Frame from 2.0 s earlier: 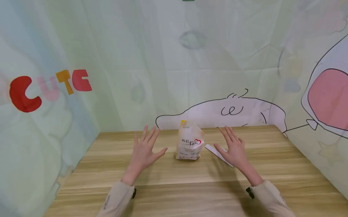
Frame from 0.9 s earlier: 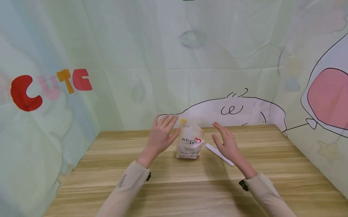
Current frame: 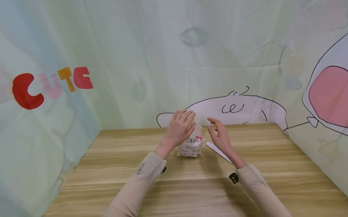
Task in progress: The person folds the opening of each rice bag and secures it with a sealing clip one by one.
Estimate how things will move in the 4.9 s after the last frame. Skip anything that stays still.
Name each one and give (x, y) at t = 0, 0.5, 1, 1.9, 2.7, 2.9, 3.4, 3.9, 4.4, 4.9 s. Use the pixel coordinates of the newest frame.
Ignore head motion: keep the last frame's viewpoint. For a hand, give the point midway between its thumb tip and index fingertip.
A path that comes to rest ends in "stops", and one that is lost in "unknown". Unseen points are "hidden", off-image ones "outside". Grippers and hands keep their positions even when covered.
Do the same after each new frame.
left hand: (188, 118) (192, 120) (193, 121) (193, 123) (189, 125) stops
right hand: (201, 122) (197, 122) (195, 124) (194, 125) (193, 127) (193, 127) (193, 128) stops

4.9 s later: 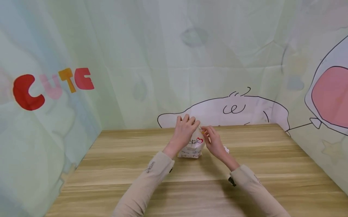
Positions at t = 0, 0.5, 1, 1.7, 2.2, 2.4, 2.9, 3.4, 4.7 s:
right hand: (195, 131) (196, 131) (196, 131) (198, 132) (202, 132) (204, 133) (208, 136) (212, 139) (213, 147)

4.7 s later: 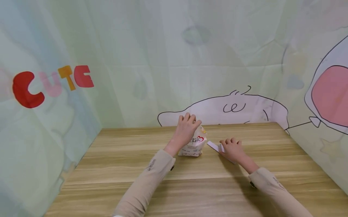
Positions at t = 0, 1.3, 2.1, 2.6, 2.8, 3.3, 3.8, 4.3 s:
white sealing clip: (219, 149) (217, 150) (219, 148) (216, 143) (216, 142) (216, 142) (215, 138) (215, 135)
right hand: (213, 146) (213, 145) (213, 143) (213, 141) (213, 140) (213, 138) (214, 135) (215, 130)

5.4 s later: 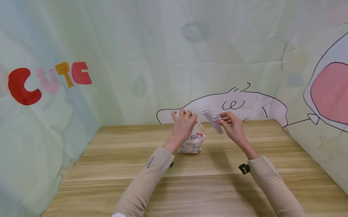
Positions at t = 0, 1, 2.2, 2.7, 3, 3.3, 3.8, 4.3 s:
white sealing clip: (213, 122) (204, 123) stops
left hand: (190, 120) (189, 117) (189, 114) stops
right hand: (211, 118) (201, 119) (198, 118) (198, 118) (198, 117) (198, 117) (195, 124) (196, 126)

